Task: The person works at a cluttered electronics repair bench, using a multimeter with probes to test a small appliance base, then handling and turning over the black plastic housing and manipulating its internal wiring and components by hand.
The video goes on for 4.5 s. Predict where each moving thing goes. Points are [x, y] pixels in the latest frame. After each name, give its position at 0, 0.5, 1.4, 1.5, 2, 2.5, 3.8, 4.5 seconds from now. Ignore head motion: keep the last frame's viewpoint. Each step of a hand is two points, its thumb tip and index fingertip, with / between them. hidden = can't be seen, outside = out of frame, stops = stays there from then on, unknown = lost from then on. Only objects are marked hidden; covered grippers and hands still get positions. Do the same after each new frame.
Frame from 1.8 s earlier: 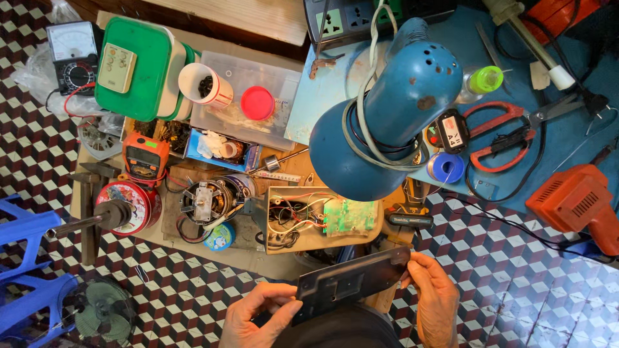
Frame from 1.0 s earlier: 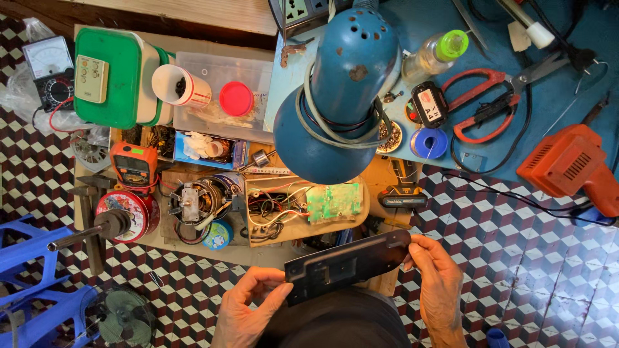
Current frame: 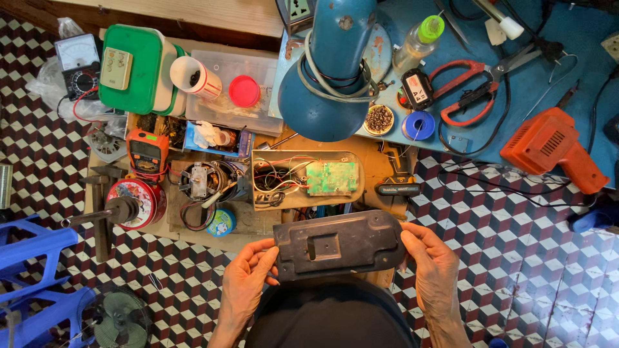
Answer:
black plastic base cover: [339, 246] [337, 240] [335, 232] [334, 229] [344, 178] [352, 163] [339, 159] [337, 157]
left hand: [273, 251]/[276, 242] [273, 249]/[274, 236] [270, 245]/[269, 226] [269, 243]/[268, 223] [235, 189]/[232, 167] [235, 172]/[233, 154] [264, 188]/[245, 163] [262, 189]/[246, 162]
right hand: [408, 236]/[399, 227] [406, 233]/[396, 224] [401, 227]/[393, 217] [400, 224]/[392, 215] [401, 187]/[392, 176] [407, 174]/[403, 165] [395, 170]/[389, 160] [394, 163]/[389, 154]

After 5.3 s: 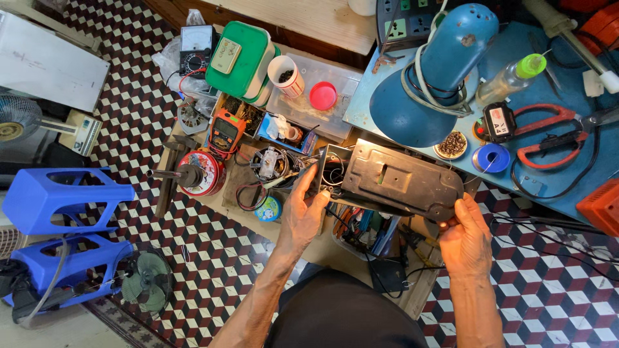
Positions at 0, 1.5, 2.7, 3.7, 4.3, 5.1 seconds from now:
black plastic base cover: [401, 181] [402, 180] [389, 185] [387, 180] [391, 183] [379, 176]
left hand: [326, 193]/[318, 164] [320, 195]/[314, 166] [322, 193]/[312, 173] [317, 200]/[310, 174] [317, 197]/[314, 170] [314, 193]/[308, 159]
right hand: [461, 203]/[456, 193] [461, 197]/[456, 186] [444, 200]/[442, 188] [443, 196]/[441, 185] [447, 201]/[443, 189] [437, 190]/[436, 180]

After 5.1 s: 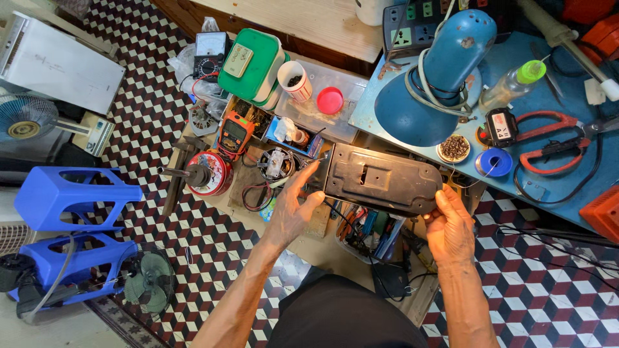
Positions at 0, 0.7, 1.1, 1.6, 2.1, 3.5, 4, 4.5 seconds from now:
black plastic base cover: [383, 180] [378, 185] [377, 188] [374, 193] [374, 193] [375, 186] stops
left hand: [319, 194]/[314, 161] [332, 178]/[331, 141] [332, 186]/[339, 142] [330, 187]/[339, 153] [330, 180]/[335, 150] [340, 197]/[316, 180] [342, 195]/[323, 173] [343, 194]/[323, 173]
right hand: [441, 196]/[440, 185] [430, 205]/[430, 193] [430, 204]/[431, 191] [427, 208]/[429, 193] [423, 206]/[420, 195] [426, 203]/[420, 193] [426, 199]/[419, 191] [363, 203]/[371, 186]

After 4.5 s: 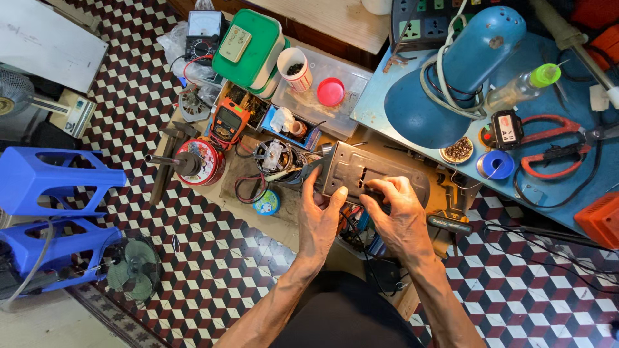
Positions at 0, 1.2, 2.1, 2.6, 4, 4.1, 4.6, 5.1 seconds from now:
black plastic base cover: [375, 181] [399, 183] [420, 218] [416, 229] [408, 217] [410, 220] [425, 253] [409, 270]
left hand: [342, 190]/[322, 168] [335, 198]/[325, 171] [333, 186]/[318, 168] [326, 186]/[321, 163] [321, 197]/[307, 173] [312, 211]/[299, 187] [369, 252]/[378, 243] [360, 238]/[373, 242]
right hand: [362, 200]/[370, 183] [397, 177]/[392, 178] [434, 218]/[426, 215] [432, 222]/[424, 223] [399, 212]/[394, 214] [400, 216]/[395, 220] [409, 242]/[405, 248] [456, 271]/[453, 261]

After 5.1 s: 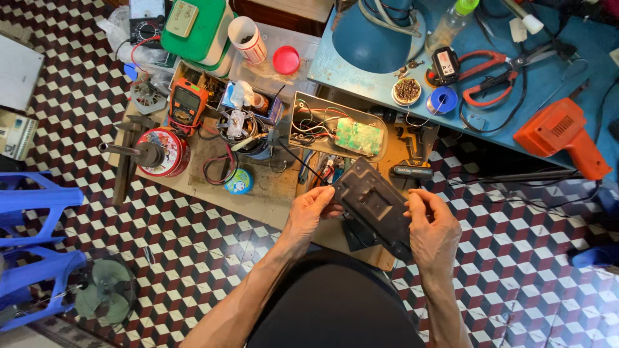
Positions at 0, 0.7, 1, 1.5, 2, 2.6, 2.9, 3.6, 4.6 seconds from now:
black plastic base cover: [376, 209] [363, 210] [328, 228] [304, 245] [336, 191] [293, 229] [281, 244] [286, 239] [289, 238]
left hand: [329, 190]/[341, 193] [334, 190]/[343, 185] [297, 212]/[300, 206] [286, 214]/[289, 215] [336, 155]/[330, 150] [291, 196]/[293, 194] [277, 211]/[282, 211] [280, 207]/[284, 207] [281, 217]/[284, 216]
right hand: [415, 197]/[411, 191] [374, 199]/[368, 199] [385, 221]/[380, 215] [398, 205]/[396, 205] [391, 225]/[387, 227] [337, 167]/[340, 166] [336, 162]/[338, 168] [317, 154]/[317, 148] [290, 127]/[290, 122]

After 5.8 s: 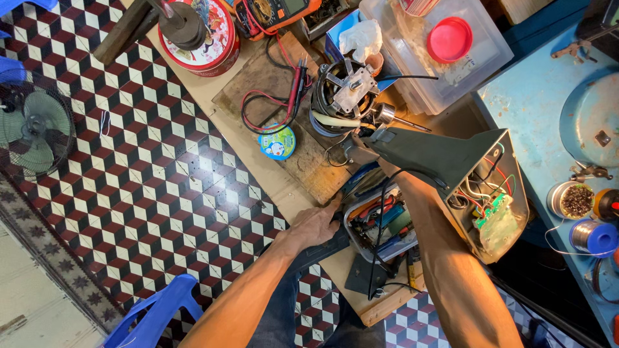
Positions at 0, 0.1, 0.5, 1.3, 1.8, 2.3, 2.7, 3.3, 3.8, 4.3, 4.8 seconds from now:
black plastic base cover: [311, 246] [311, 246] [311, 233] [344, 209] [340, 214] stops
slim dark green case: hidden hidden [362, 182] [427, 245] [416, 278] [479, 336] [499, 346] [445, 318] [385, 293] [393, 307] [420, 314]
small dark green case cap: hidden hidden hidden hidden hidden hidden [556, 328] [532, 267] [455, 295] [439, 298] [438, 311]
left hand: [339, 225]/[341, 191] [338, 224]/[347, 195] [335, 216]/[339, 197] [357, 158]/[351, 131] [402, 244]/[411, 248] [491, 326]/[480, 333] [529, 321]/[519, 343] [484, 287]/[474, 291] [409, 263]/[408, 256] [416, 290]/[417, 275] [435, 318]/[439, 291]
right hand: [377, 142]/[382, 130] [377, 140]/[382, 128] [367, 146]/[371, 133] [469, 262]/[449, 255] [412, 308]/[429, 293] [527, 346]/[487, 330] [555, 336]/[510, 302] [559, 269]/[526, 247] [458, 282]/[447, 271] [442, 278]/[426, 269] [444, 284]/[419, 278]

